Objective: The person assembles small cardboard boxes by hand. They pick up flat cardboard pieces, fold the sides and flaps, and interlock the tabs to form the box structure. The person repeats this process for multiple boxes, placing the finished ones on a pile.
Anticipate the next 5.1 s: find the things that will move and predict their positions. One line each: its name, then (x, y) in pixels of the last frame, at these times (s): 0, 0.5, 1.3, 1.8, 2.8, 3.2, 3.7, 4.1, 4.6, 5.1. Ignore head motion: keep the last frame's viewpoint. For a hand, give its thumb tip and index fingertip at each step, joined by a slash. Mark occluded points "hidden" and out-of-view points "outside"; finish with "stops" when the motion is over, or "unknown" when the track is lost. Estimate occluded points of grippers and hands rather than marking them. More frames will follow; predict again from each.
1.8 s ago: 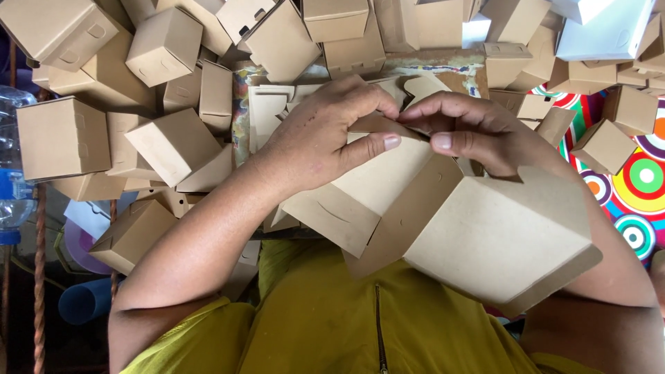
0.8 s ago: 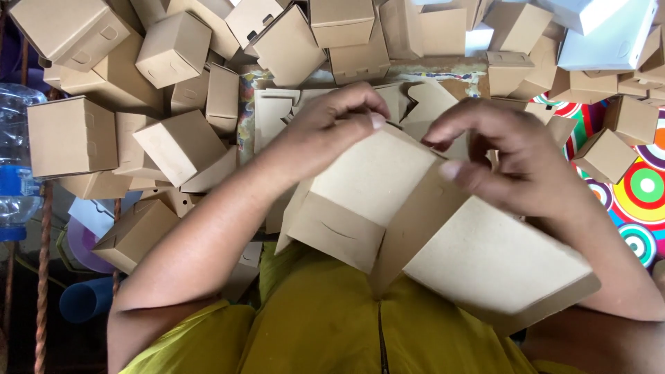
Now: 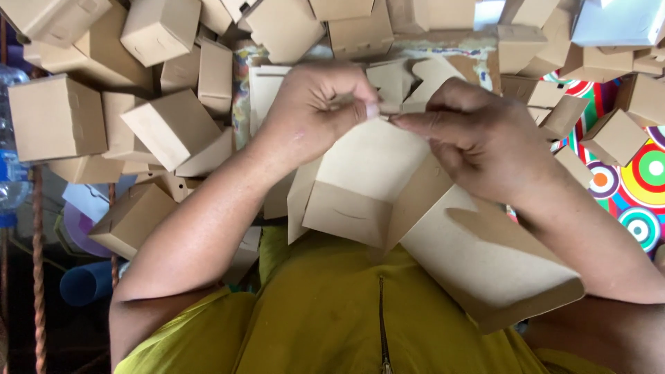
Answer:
brown cardboard box with hinged lid: (421, 203) (394, 170) (372, 145) (371, 146) (366, 145) (362, 149) (371, 147) stops
brown cardboard box with round holes: (431, 14) (431, 14) (431, 14) (431, 14) (431, 14) (431, 14) (431, 14) (431, 14) outside outside
left hand: (377, 104)/(376, 111) (268, 96)/(273, 103) (275, 98)/(253, 46) (375, 178)/(379, 115) (365, 151)/(369, 115) stops
right hand: (439, 128)/(397, 120) (536, 58)/(493, 60) (493, 136)/(501, 103) (380, 138)/(391, 92) (380, 134)/(390, 91) (381, 135)/(390, 93) (390, 133)/(393, 99) (439, 80)/(431, 67) (435, 5)/outside outside

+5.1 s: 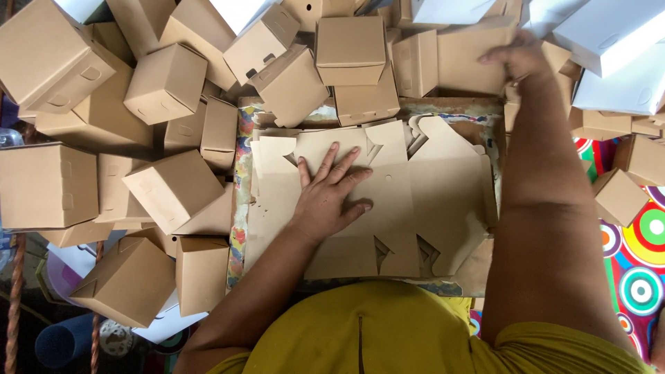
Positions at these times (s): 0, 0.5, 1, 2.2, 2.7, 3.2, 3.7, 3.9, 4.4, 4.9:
brown cardboard box with round holes: (457, 60) (537, 99) (434, 202) (446, 203) (432, 185) (453, 205) (429, 216) (437, 226) (443, 212) (441, 224)
left hand: (370, 207)/(370, 173) (367, 208)/(372, 179) (375, 246)/(334, 157) (384, 256)/(377, 206) (406, 219)/(390, 178) (309, 176)/(330, 150) (367, 195)/(372, 188) (370, 207)/(374, 206) (368, 191)/(372, 185) (372, 203)/(379, 201)
right hand: (480, 60)/(485, 41) (536, 120)/(595, 74) (435, 265)/(471, 227) (531, 232)/(526, 184) (474, 213)/(484, 200) (568, 190)/(585, 147) (487, 177)/(540, 192) (474, 188)/(501, 156) (434, 208)/(433, 178) (445, 188)/(450, 206)

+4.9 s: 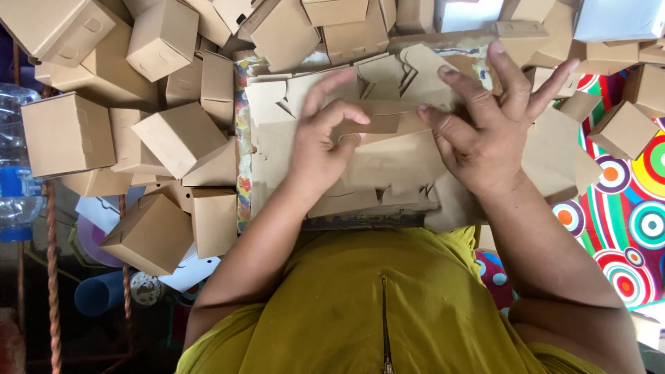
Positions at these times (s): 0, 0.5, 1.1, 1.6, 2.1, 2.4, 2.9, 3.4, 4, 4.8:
brown cardboard box with round holes: (421, 135) (425, 147) (445, 91) (427, 116) (459, 101) (459, 86) (438, 106) (421, 65) (397, 134) (356, 138)
left hand: (360, 130)/(363, 122) (334, 90)/(338, 97) (307, 49)/(294, 23) (391, 119)/(395, 106) (399, 127)/(399, 106) (389, 125)/(395, 125) (395, 113)/(394, 116) (287, 140)/(290, 145) (292, 161)/(299, 157) (351, 213)/(348, 152)
right hand: (425, 103)/(432, 122) (453, 98)/(445, 88) (448, 147)/(450, 148) (460, 115)/(458, 114) (563, 65)/(572, 68) (582, 62)/(593, 67) (454, 123)/(454, 121) (469, 138)/(459, 126) (409, 180)/(409, 157) (462, 179)/(460, 148)

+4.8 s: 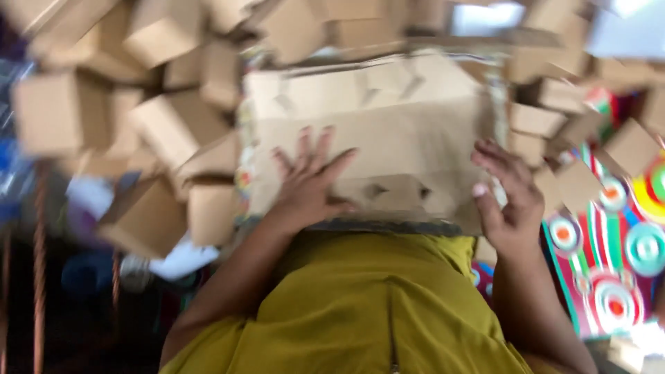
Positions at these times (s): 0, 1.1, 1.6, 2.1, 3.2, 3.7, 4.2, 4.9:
brown cardboard box with round holes: (369, 140) (294, 155) stops
brown cardboard box with thumb notch: (57, 21) hidden hidden (269, 53) (396, 138) (394, 139) (391, 148) (391, 158)
right hand: (471, 188)/(471, 157) (382, 199)/(378, 161) (383, 200)/(379, 162) (422, 185)/(430, 122) (405, 164)/(485, 91) (419, 190)/(469, 97) (463, 177)/(473, 105) (453, 214)/(431, 177)

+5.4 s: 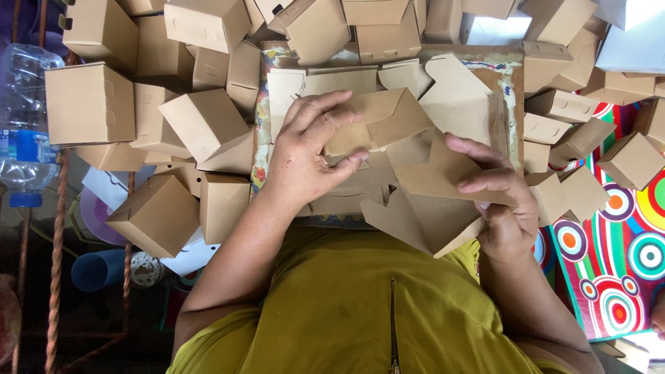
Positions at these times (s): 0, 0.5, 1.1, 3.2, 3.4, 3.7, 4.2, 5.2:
brown cardboard box with thumb notch: (410, 161) (399, 173) (400, 179) (351, 119) (361, 109) (412, 72) (401, 75) (421, 92)
left hand: (365, 151)/(358, 116) (378, 159)/(366, 128) (372, 155)/(366, 127) (306, 76)/(263, 74) (317, 70)/(266, 59) (306, 68)/(256, 60) (311, 76)/(297, 56) (377, 127)/(384, 127)
right hand: (477, 203)/(464, 191) (446, 204)/(438, 184) (406, 140)/(407, 141) (604, 222)/(622, 233) (411, 305)/(366, 249) (438, 171)/(460, 108) (432, 127)/(432, 125) (438, 132)/(431, 112)

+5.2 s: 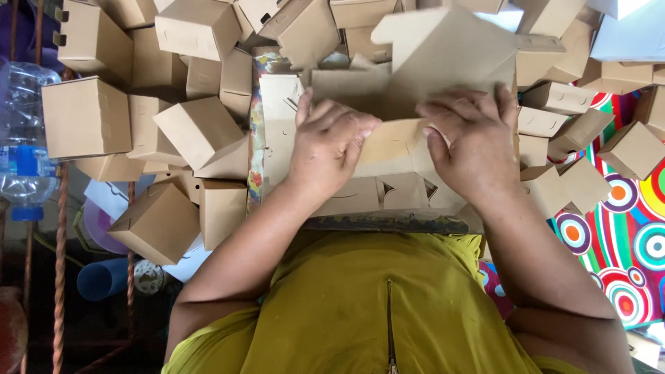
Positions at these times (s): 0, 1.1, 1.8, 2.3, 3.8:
brown cardboard box with thumb notch: (410, 88) (408, 89) (377, 121) (369, 133) (359, 149)
left hand: (368, 126)/(375, 125) (369, 148)/(366, 140) (255, 81)/(249, 90) (292, 177)/(297, 165) (319, 232)/(337, 178)
right hand: (430, 128)/(422, 108) (426, 122)/(421, 126) (509, 97)/(506, 107) (440, 181)/(446, 189) (438, 85)/(436, 73)

